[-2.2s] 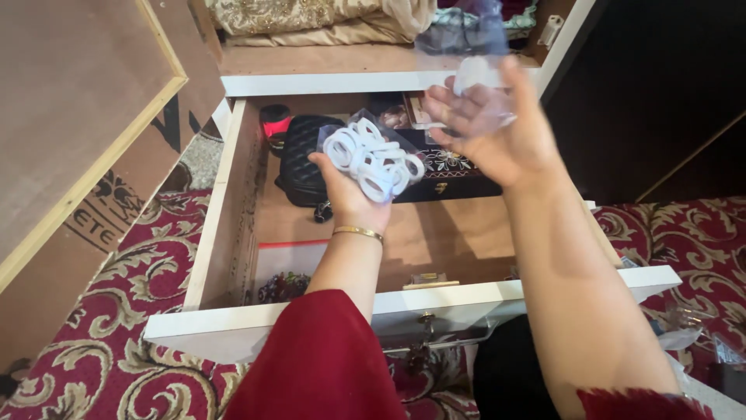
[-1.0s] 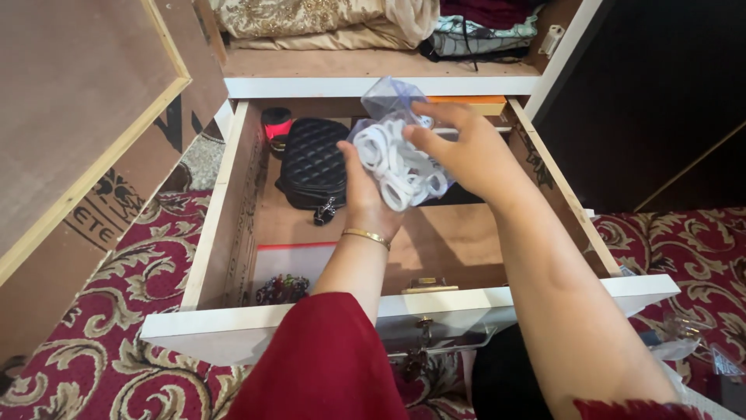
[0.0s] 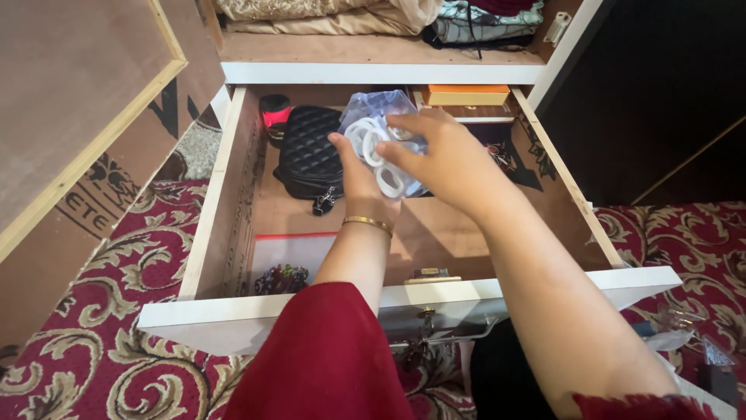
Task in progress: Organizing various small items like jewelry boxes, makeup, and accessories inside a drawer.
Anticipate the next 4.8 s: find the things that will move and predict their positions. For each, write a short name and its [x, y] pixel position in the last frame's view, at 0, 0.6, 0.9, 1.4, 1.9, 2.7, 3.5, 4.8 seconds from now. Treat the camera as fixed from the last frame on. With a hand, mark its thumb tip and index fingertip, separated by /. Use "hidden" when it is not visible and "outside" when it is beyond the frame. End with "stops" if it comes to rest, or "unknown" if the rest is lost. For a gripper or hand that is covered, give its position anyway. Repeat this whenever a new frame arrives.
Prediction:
clear box of white hair ties: [382, 152] [368, 146] [375, 131] [411, 147] [341, 136] [357, 117] hidden hidden
clear plastic lid: [379, 117] [367, 124] [377, 121] [415, 141] hidden hidden hidden hidden
left hand: [331, 138]/[377, 119] [319, 138]/[369, 116] [359, 137]/[346, 122] [406, 151]/[409, 161] [339, 132]/[334, 140] [357, 104]/[341, 109] [637, 198]/[636, 166] [672, 264]/[657, 244]
right hand: [379, 151]/[391, 120] [374, 154]/[382, 129] [361, 158]/[404, 106] [433, 133]/[422, 140] [446, 106]/[441, 112] [443, 131]/[440, 135] [694, 192]/[686, 191] [613, 396]/[609, 408]

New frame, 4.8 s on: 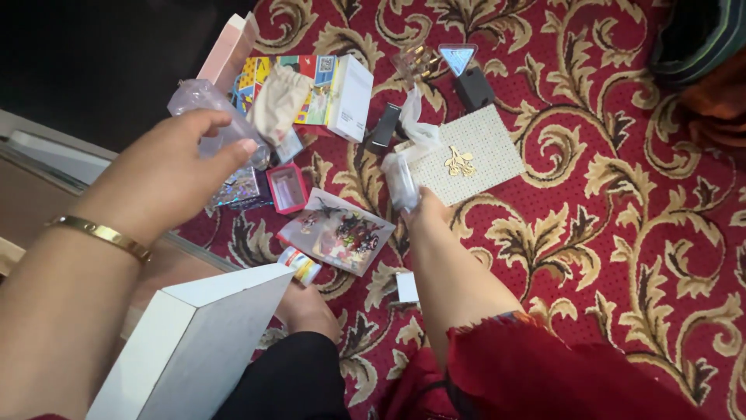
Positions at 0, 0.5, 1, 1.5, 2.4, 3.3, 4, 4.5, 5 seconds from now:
cream woven box with gold flower: [464, 159] [462, 142] [486, 137] outside hidden [142, 385] [114, 383] [112, 384] [129, 374]
left hand: [249, 150]/[222, 122] [243, 152]/[222, 130] [200, 146]/[192, 131] [3, 248]/outside outside [102, 375]/[125, 361] [95, 383]/[79, 379] [101, 393]/[93, 374] [21, 368]/outside
right hand: [427, 184]/[436, 188] [432, 165]/[414, 173] [456, 144]/[436, 165] outside outside [76, 352]/[128, 297] [86, 335]/[108, 300] [90, 359]/[105, 337] outside/[8, 315]

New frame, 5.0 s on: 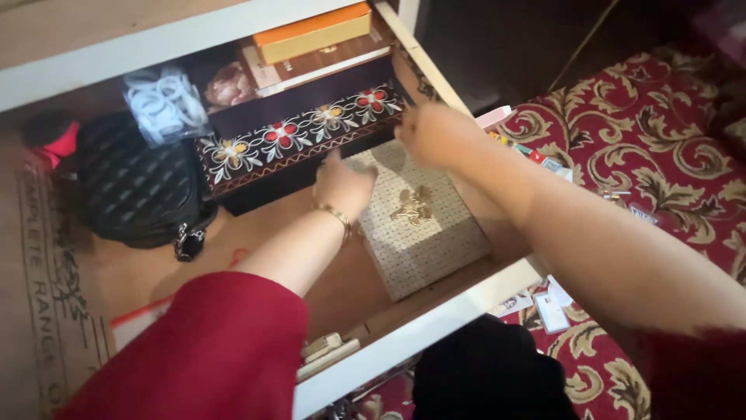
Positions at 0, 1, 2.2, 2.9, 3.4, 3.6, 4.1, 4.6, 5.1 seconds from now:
white iPhone box: [572, 197] [572, 197] [628, 136] [341, 82] [218, 255] [218, 291] [291, 322] [318, 319] [315, 322]
left hand: [374, 168]/[342, 151] [524, 131]/[517, 124] [522, 121]/[516, 121] [280, 119]/[230, 65] [158, 240]/[166, 245] [180, 271]/[161, 294] [254, 323]/[264, 315] [258, 330]/[269, 315] [266, 309]/[263, 307]
right hand: [402, 134]/[414, 139] [560, 174]/[555, 170] [616, 152]/[634, 138] [401, 44]/[403, 48] [250, 230]/[266, 239] [238, 262]/[247, 266] [294, 275]/[284, 271] [339, 282]/[345, 270] [324, 297]/[318, 285]

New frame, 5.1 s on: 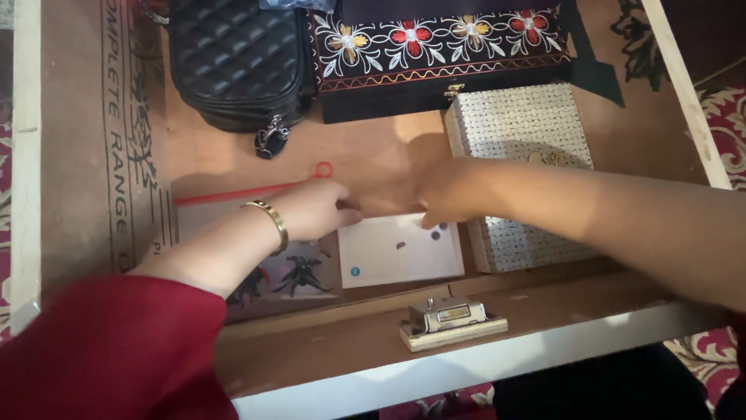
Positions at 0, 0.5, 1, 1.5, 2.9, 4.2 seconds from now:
white iPhone box: [400, 249] [401, 252] [420, 243] [416, 245] hidden hidden
left hand: [358, 217]/[349, 213] [349, 211]/[338, 219] [375, 232]/[373, 226] [356, 229]/[358, 232] outside outside
right hand: [425, 226]/[415, 210] [428, 211]/[435, 203] [431, 179]/[435, 186] [444, 199]/[434, 207] outside [620, 180]/[614, 180]

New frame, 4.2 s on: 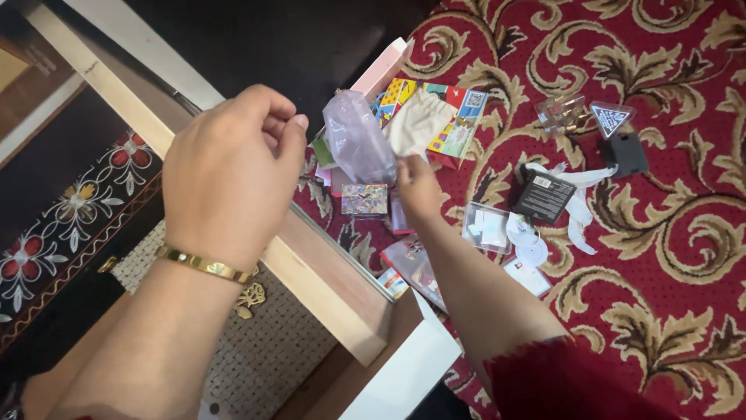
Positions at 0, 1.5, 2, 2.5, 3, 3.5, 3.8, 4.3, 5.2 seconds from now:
blue holographic Still Men box: [365, 199] outside [199, 261] [242, 230] [237, 234] [219, 231] [207, 225] [125, 268] [125, 268]
left hand: [302, 121]/[288, 123] outside [113, 366]/[141, 342] [190, 293]/[216, 303] [163, 295]/[176, 279] [187, 352]/[106, 261] [190, 327]/[101, 240] [218, 247]/[186, 194] [281, 138]/[259, 108]

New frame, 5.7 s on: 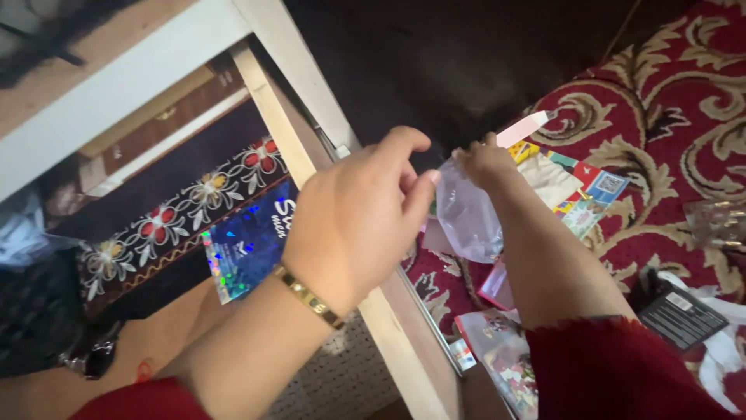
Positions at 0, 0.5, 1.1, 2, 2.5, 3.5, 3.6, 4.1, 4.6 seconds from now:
tall pink perfume carton: [513, 132] [562, 114] [474, 238] [525, 174] [514, 164] [497, 154] [499, 154] [452, 126] hidden
clear glass perfume bottle: hidden hidden hidden hidden hidden [482, 216] [483, 213] [552, 141] hidden
left hand: [433, 178]/[423, 150] [439, 167]/[423, 148] [484, 205]/[411, 126] [450, 221]/[396, 168] [461, 208]/[411, 158] [468, 200]/[418, 150] [467, 198]/[417, 147] [427, 217]/[382, 158] outside
right hand: [458, 159]/[466, 154] [513, 127]/[523, 129] [547, 215]/[534, 224] [531, 199]/[527, 198] [505, 230]/[509, 224] [486, 237]/[493, 220] [482, 228]/[501, 222] [559, 126]/[585, 137] unknown

